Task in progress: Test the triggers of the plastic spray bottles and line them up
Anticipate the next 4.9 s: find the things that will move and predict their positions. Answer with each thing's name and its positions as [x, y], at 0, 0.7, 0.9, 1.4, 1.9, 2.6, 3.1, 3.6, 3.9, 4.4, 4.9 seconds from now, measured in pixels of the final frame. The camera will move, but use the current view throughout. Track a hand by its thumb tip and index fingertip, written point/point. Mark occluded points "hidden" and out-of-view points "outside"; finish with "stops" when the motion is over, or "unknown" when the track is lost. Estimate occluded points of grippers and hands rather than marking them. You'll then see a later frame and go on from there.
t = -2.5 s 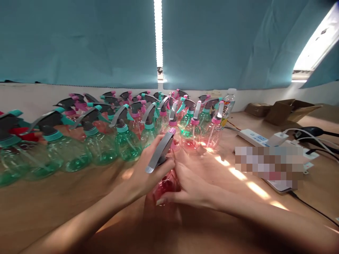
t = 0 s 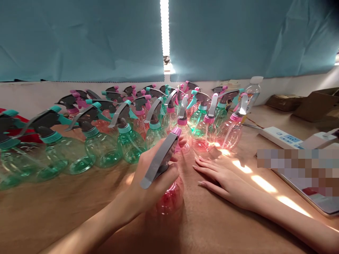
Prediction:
left hand: [174, 166]/[177, 164] [174, 166]/[178, 164] [175, 165]/[177, 165] [174, 165]/[181, 161] [175, 166]/[182, 160] [175, 167]/[176, 165] [176, 167]/[182, 159] [173, 165]/[179, 164] [174, 164]/[177, 161] [173, 165]/[172, 164] [174, 165]/[169, 165]

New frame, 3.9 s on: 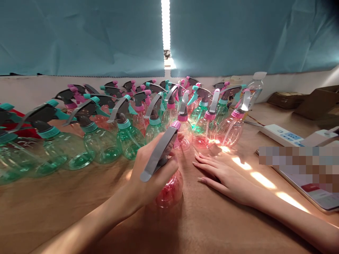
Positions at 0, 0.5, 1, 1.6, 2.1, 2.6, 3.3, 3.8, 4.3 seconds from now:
left hand: [173, 160]/[177, 157] [173, 161]/[172, 160] [174, 160]/[169, 160] [174, 160]/[172, 159] [173, 160]/[172, 160] [173, 160]/[169, 161] [173, 160]/[169, 161] [171, 161]/[175, 161] unknown

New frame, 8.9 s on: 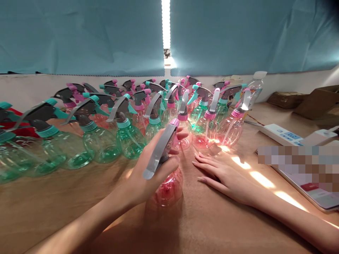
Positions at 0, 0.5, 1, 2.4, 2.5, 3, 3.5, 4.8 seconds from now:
pink spray bottle with grey trigger head: [168, 176] [167, 174] [175, 177] [196, 178] [196, 178] [196, 178] [217, 186] hidden
left hand: [178, 158]/[187, 131] [178, 159]/[190, 137] [190, 161]/[203, 135] [216, 163]/[222, 156] [215, 162]/[221, 153] [216, 159]/[215, 154] [259, 172]/[248, 149] [238, 193]/[238, 173]
right hand: [202, 181]/[193, 163] [202, 181]/[193, 162] [202, 180]/[192, 164] [209, 173]/[198, 165] [214, 169]/[200, 159] [221, 208]/[207, 167] [221, 222]/[222, 164] unknown

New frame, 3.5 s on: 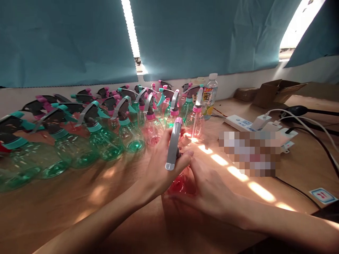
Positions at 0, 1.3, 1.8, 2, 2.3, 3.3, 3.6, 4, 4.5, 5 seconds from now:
pink spray bottle with grey trigger head: [178, 171] hidden hidden hidden [215, 121] stops
green spray bottle with grey trigger head: outside outside outside outside outside outside outside outside [20, 222] [143, 182]
left hand: [191, 152]/[187, 137] [199, 176]/[201, 160] [200, 175]/[201, 160] [200, 176]/[202, 160] [196, 178]/[198, 164] outside outside outside outside [139, 215]/[119, 174]

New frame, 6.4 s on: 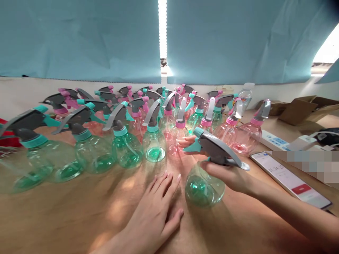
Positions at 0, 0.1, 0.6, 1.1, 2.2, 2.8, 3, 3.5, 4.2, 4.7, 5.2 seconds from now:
right hand: [201, 165]/[185, 148] [201, 165]/[184, 143] [200, 163]/[184, 143] [198, 164]/[185, 142] [196, 162]/[188, 153] [202, 162]/[192, 157] [202, 163]/[186, 148] [200, 164]/[187, 142] stops

